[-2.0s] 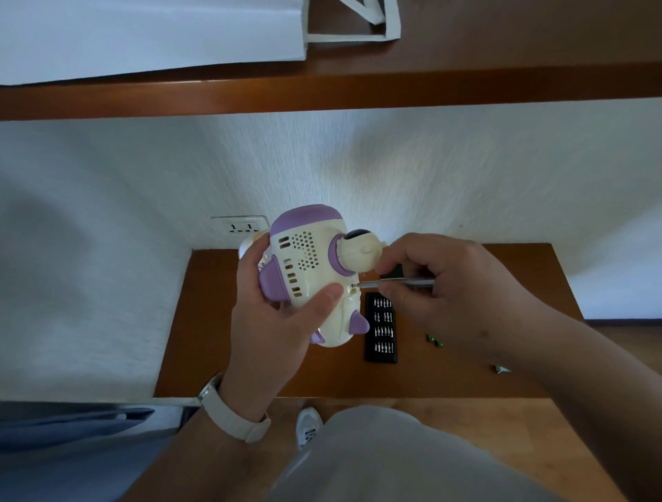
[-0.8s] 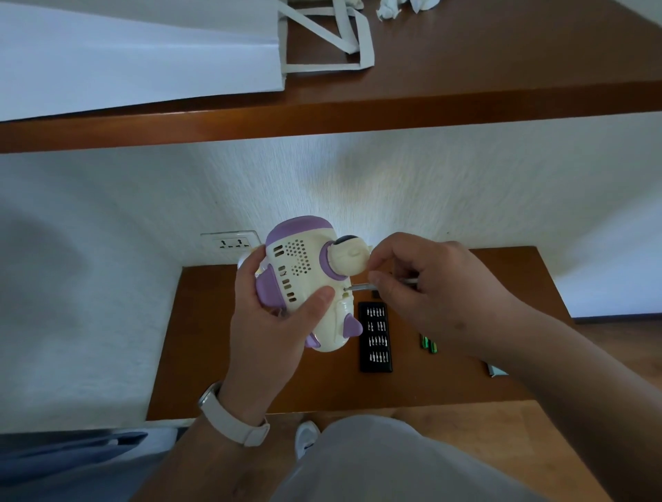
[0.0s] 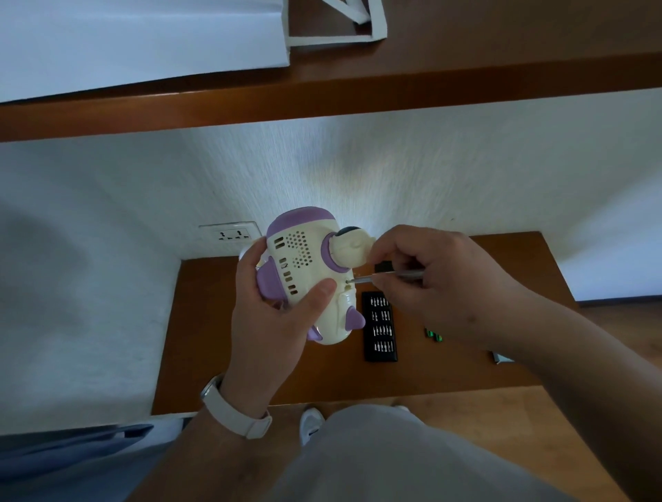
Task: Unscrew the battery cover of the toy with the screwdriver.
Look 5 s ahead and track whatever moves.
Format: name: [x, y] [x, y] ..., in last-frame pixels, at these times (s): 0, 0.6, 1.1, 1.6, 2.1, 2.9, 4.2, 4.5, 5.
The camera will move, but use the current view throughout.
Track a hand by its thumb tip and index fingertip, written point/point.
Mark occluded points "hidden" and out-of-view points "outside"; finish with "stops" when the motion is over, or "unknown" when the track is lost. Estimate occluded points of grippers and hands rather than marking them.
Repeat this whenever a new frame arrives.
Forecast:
white and purple toy bubble gun: [309, 271] [308, 271] [306, 268] [307, 268] [311, 267] [315, 279] [329, 278] stops
silver screwdriver: [387, 276] [387, 278] [383, 275] [383, 274] [393, 274] [398, 288] [415, 290] [415, 285] [416, 284]
tiny cover screw: [348, 282] [346, 282] [343, 280] [343, 278] [349, 281] [355, 295] [368, 293] stops
white battery cover with purple fin: [350, 312] [346, 313] [343, 310] [344, 309] [350, 313] [355, 326] [367, 326] stops
left hand: [333, 278]/[275, 237] [325, 287]/[276, 237] [330, 280]/[274, 233] [334, 279]/[274, 232] [328, 286]/[275, 231] [334, 296]/[277, 239] [348, 295]/[293, 237] [348, 291]/[293, 234] [349, 289]/[294, 232]
right hand: [377, 272]/[368, 263] [378, 273]/[368, 261] [374, 265]/[368, 258] [375, 260]/[369, 264] [385, 276]/[380, 272] [387, 288]/[397, 279] [404, 289]/[410, 283] [404, 258]/[401, 261] [410, 265]/[402, 267]

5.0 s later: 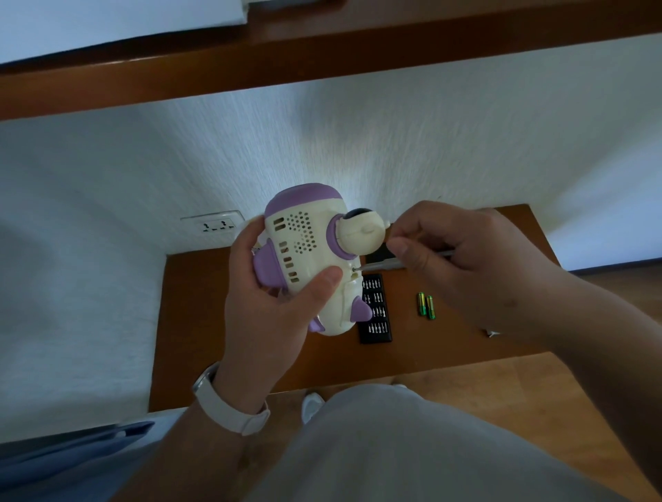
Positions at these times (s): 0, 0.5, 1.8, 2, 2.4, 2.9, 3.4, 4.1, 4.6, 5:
white and purple toy bubble gun: [312, 256] [310, 261] [235, 282] [214, 286] [210, 290] [229, 277] [237, 269] [222, 277] [228, 280] [241, 270]
silver screwdriver: [402, 261] [399, 265] [303, 292] [278, 297] [254, 306] [295, 285] [312, 276] [320, 312] [319, 320] [319, 320]
tiny cover screw: [354, 269] [352, 274] [266, 295] [245, 298] [227, 305] [262, 285] [270, 277] [246, 279] [253, 284] [280, 280]
white battery cover with purple fin: [356, 303] [353, 307] [274, 325] [250, 329] [243, 332] [264, 315] [270, 306] [249, 305] [254, 310] [270, 304]
left hand: [334, 271]/[273, 215] [331, 276]/[272, 221] [251, 298]/[204, 243] [227, 302]/[185, 246] [219, 306]/[182, 252] [244, 287]/[200, 243] [256, 280]/[211, 239] [222, 281]/[198, 252] [231, 287]/[208, 253] [254, 281]/[215, 239]
right hand: [395, 241]/[388, 244] [390, 242]/[382, 247] [306, 283]/[295, 276] [289, 299]/[268, 289] [261, 292]/[261, 295] [294, 286]/[293, 292] [318, 280]/[320, 289] [317, 312]/[324, 317] [319, 302]/[326, 308] [286, 281]/[282, 282]

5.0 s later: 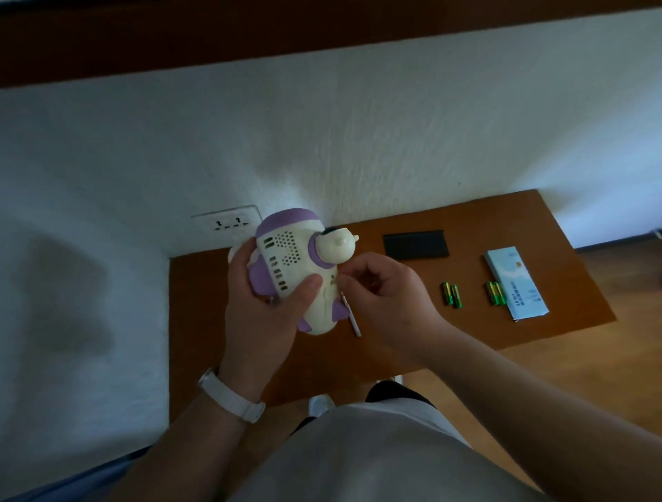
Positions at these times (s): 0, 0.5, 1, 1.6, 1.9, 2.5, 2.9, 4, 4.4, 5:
white and purple toy bubble gun: [298, 269] [304, 271] [301, 274] [291, 274] [268, 288] [270, 299] [302, 283] [464, 223] [501, 216] [490, 212]
white battery cover with purple fin: [334, 304] hidden hidden hidden [300, 311] [301, 322] [331, 313] [480, 291] [523, 287] [518, 278]
left hand: [316, 280]/[262, 236] [337, 288]/[266, 229] [332, 291]/[262, 233] [317, 285]/[258, 239] [280, 292]/[236, 263] [278, 304]/[242, 276] [317, 290]/[277, 252] [472, 256]/[413, 199] [522, 258]/[463, 199] [529, 247]/[442, 197]
right hand: [342, 278]/[337, 279] [347, 280]/[347, 286] [341, 285]/[343, 291] [338, 287]/[337, 291] [355, 301]/[355, 303] [370, 291]/[366, 294] [355, 295]/[347, 285] [497, 258]/[501, 180] [548, 242]/[544, 168] [541, 237]/[480, 186]

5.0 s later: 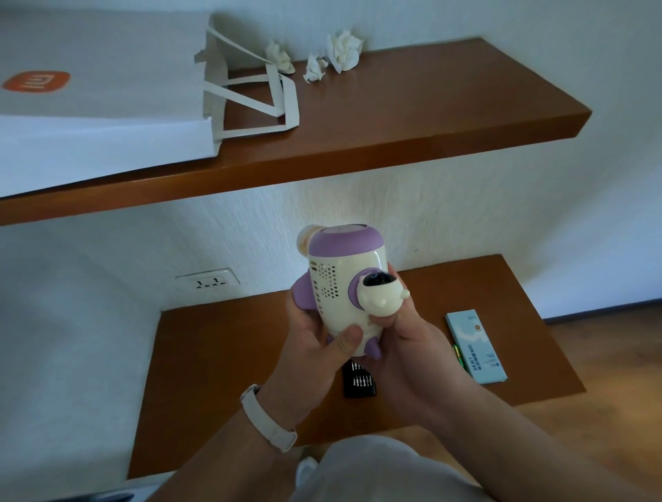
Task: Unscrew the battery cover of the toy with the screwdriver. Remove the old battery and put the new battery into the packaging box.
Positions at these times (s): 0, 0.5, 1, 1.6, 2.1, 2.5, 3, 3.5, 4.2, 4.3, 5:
white and purple toy bubble gun: [349, 287] [340, 290] [326, 286] [315, 286] [297, 296] [251, 320] [184, 366] [182, 366] [303, 310] [320, 305] [393, 296]
white battery cover with purple fin: [371, 342] [363, 343] [353, 323] [351, 316] [340, 317] [334, 337] [292, 359] [282, 363] hidden hidden hidden
bunch of green batteries: hidden hidden hidden hidden [327, 317] [277, 338] [207, 384] [202, 385] [315, 348] [329, 345] [411, 333]
left hand: [365, 316]/[326, 273] [351, 315]/[329, 273] [337, 307]/[309, 276] [335, 304]/[291, 276] [319, 313]/[279, 292] [261, 331]/[238, 317] [188, 377]/[177, 362] [185, 374]/[174, 361] [313, 332]/[292, 293] [333, 329]/[309, 288] [405, 335]/[375, 275]
right hand: [364, 309]/[356, 264] [359, 308]/[346, 265] [333, 330]/[349, 274] [334, 332]/[338, 291] [322, 330]/[330, 303] [327, 336]/[326, 325] [286, 358]/[286, 365] [273, 357]/[281, 355] [330, 324]/[310, 328] [344, 320]/[322, 319] [399, 304]/[373, 297]

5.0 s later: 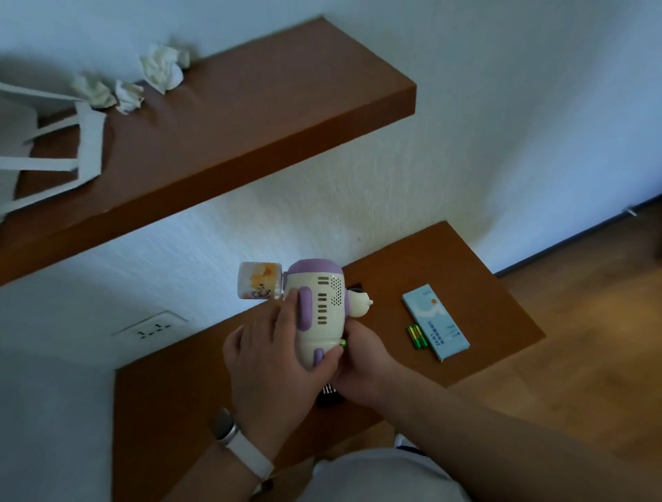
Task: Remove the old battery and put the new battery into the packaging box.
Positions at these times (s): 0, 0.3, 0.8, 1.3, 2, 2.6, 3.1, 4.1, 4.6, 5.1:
white and purple toy bubble gun: [316, 308] [306, 309] [285, 307] [251, 320] [202, 384] [205, 388] [200, 382] [203, 367] stops
bunch of green batteries: [341, 343] [340, 352] [330, 352] [318, 355] [300, 386] [282, 403] [296, 392] [524, 308] [542, 308] [500, 303]
light blue packaging box: [435, 322] [435, 322] [435, 322] [435, 322] [435, 322] [435, 322] [435, 322] [438, 323] [437, 326] [436, 305]
left hand: [336, 346]/[292, 292] [327, 346]/[285, 291] [309, 340]/[261, 293] [251, 336]/[227, 315] [201, 401]/[176, 390] [204, 415]/[180, 398] [203, 413]/[173, 392] [444, 306]/[415, 293] [448, 297]/[417, 286] [434, 274]/[416, 264]
right hand: [332, 311]/[304, 310] [325, 323]/[302, 321] [318, 331]/[300, 333] [308, 337]/[288, 342] [287, 371]/[276, 377] [272, 387]/[262, 390] [287, 375]/[274, 377] [513, 292]/[498, 297] [533, 292]/[517, 296] [488, 289]/[477, 296]

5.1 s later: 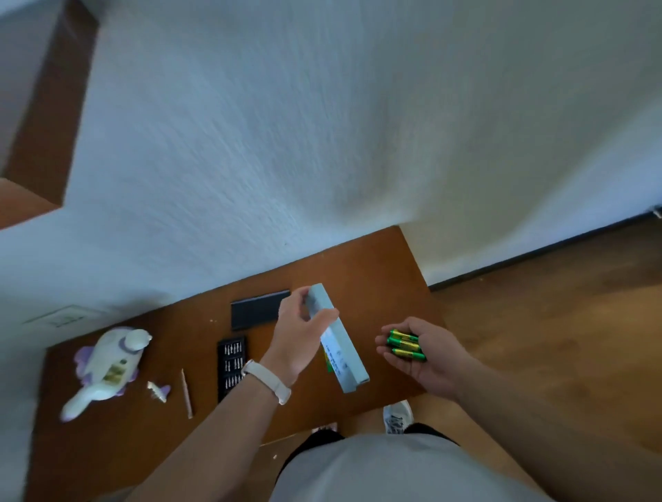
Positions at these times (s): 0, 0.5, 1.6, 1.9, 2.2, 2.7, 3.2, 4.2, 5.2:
bunch of green batteries: [405, 346] [307, 378] [163, 431] [186, 403] [209, 382] [230, 368] [238, 373] [233, 343] [276, 341]
light blue packaging box: [337, 337] [260, 386] [139, 458] [156, 441] [179, 442] [209, 423] [218, 423] [205, 373] [204, 365]
left hand: [334, 306]/[321, 289] [225, 372]/[233, 330] [133, 395]/[136, 391] [140, 388]/[142, 383] [167, 378]/[162, 384] [193, 375]/[183, 373] [203, 380]/[188, 379] [235, 368]/[178, 330] [232, 392]/[234, 348]
right hand: [397, 327]/[384, 333] [275, 358]/[267, 369] [138, 420]/[145, 414] [162, 407]/[169, 402] [182, 400]/[187, 396] [206, 387]/[207, 384] [213, 394]/[214, 388] [203, 351]/[204, 343] [270, 324]/[254, 328]

